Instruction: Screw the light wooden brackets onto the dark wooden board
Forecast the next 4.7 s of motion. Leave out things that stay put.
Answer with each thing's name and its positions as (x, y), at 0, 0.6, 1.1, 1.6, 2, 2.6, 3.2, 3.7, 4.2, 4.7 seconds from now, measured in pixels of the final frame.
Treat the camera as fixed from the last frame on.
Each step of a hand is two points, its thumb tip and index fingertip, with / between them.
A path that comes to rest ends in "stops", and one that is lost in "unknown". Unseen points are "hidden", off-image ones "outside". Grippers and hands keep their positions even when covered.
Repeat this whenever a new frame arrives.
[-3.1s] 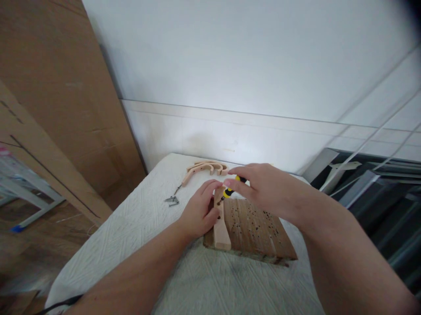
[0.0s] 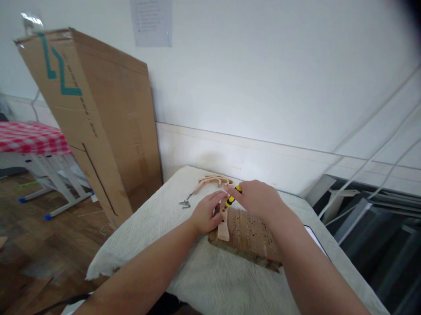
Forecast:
yellow and black screwdriver: (234, 196) (235, 198) (232, 196) (236, 197) (233, 196) (234, 197) (235, 198) (251, 191) (259, 185) (254, 183)
right hand: (231, 187)/(242, 195) (230, 187)/(244, 197) (232, 184)/(244, 199) (231, 185)/(239, 198) (228, 186)/(237, 197) (229, 185)/(243, 195) (228, 184)/(243, 195) (253, 187)/(258, 194) (266, 179)/(264, 184) (260, 178)/(258, 183)

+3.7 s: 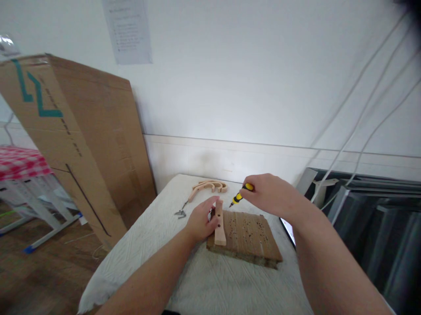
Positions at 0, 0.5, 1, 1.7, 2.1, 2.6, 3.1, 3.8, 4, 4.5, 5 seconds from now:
yellow and black screwdriver: (241, 193) (247, 187) (243, 186) (243, 183) (242, 182) (211, 195) (214, 191) (248, 173) (247, 175) (238, 201) (233, 209)
left hand: (216, 218)/(220, 198) (214, 215)/(219, 198) (215, 215)/(220, 198) (204, 210)/(212, 205) (195, 212)/(197, 209) (179, 212)/(178, 212) (186, 209)/(188, 211) (220, 218)/(221, 219) (220, 221)/(223, 215) (224, 227)/(226, 225) (225, 229)/(225, 226)
right hand: (242, 189)/(248, 195) (252, 180)/(252, 185) (247, 180)/(246, 184) (249, 179)/(245, 181) (250, 185)/(248, 182) (216, 199)/(206, 192) (220, 195)/(208, 187) (250, 172)/(239, 172) (251, 173)/(240, 174) (238, 200)/(236, 204) (234, 206)/(231, 212)

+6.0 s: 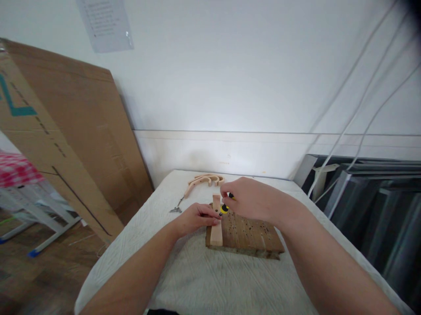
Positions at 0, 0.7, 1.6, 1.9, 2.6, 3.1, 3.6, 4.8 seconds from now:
yellow and black screwdriver: (226, 204) (226, 202) (222, 202) (216, 197) (216, 195) (219, 196) (218, 195) (223, 199)
left hand: (221, 224)/(223, 221) (222, 219)/(222, 223) (213, 231)/(220, 222) (212, 230)/(220, 222) (212, 230)/(220, 220) (218, 229)/(222, 221) stops
right hand: (227, 196)/(228, 204) (226, 197)/(221, 193) (218, 196)/(225, 202) (209, 185)/(208, 191) (217, 184)/(207, 187) (211, 184)/(221, 188) (218, 188)/(218, 191) (219, 187)/(218, 192)

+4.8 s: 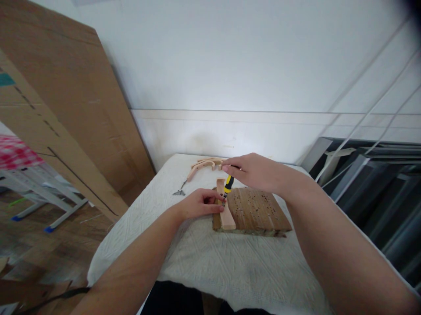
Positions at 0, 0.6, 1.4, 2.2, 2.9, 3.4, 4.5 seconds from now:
yellow and black screwdriver: (230, 181) (229, 181) (230, 180) (229, 181) (208, 183) (213, 181) (225, 180)
left hand: (225, 210)/(226, 204) (225, 210)/(227, 204) (224, 210)/(226, 205) (217, 210)/(226, 203) (216, 211)/(214, 214) (217, 212)/(225, 207) (218, 210)/(226, 205)
right hand: (226, 168)/(224, 174) (228, 167)/(229, 175) (224, 166)/(235, 173) (224, 168)/(227, 177) (223, 181)/(218, 183) (211, 177)/(197, 168) (219, 168)/(215, 170)

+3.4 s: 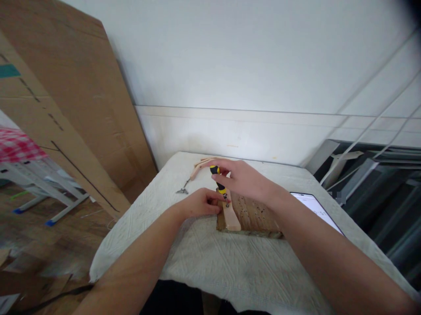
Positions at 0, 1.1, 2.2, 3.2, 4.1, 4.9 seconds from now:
yellow and black screwdriver: (218, 180) (231, 180) (227, 184) (232, 184) (234, 184) (229, 182)
right hand: (216, 176)/(203, 167) (226, 168)/(220, 170) (220, 168)/(217, 174) (227, 169)/(228, 176) (233, 169)/(233, 177) (223, 167)/(224, 166)

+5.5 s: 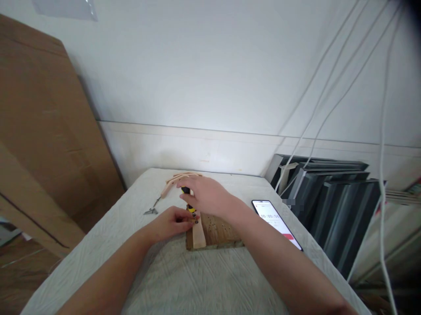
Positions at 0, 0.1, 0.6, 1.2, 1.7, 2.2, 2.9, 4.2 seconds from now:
yellow and black screwdriver: (189, 201) (194, 201) (199, 202) (200, 200) (202, 201) (199, 202) (200, 200) (208, 182)
small metal screw: (197, 220) (196, 221) (195, 221) (195, 222) (194, 222) (193, 223) (192, 223) (181, 234)
left hand: (196, 226)/(197, 228) (196, 225)/(198, 226) (194, 226)/(199, 225) (192, 224)/(201, 221) (193, 222)/(199, 220) (192, 221)/(199, 220) (192, 222)/(199, 219) (187, 210)/(192, 210)
right hand: (181, 195)/(177, 187) (180, 196)/(185, 184) (189, 185)/(202, 192) (193, 181)/(202, 191) (194, 186)/(205, 192) (191, 187)/(204, 193) (194, 183)/(205, 191) (211, 173)/(210, 177)

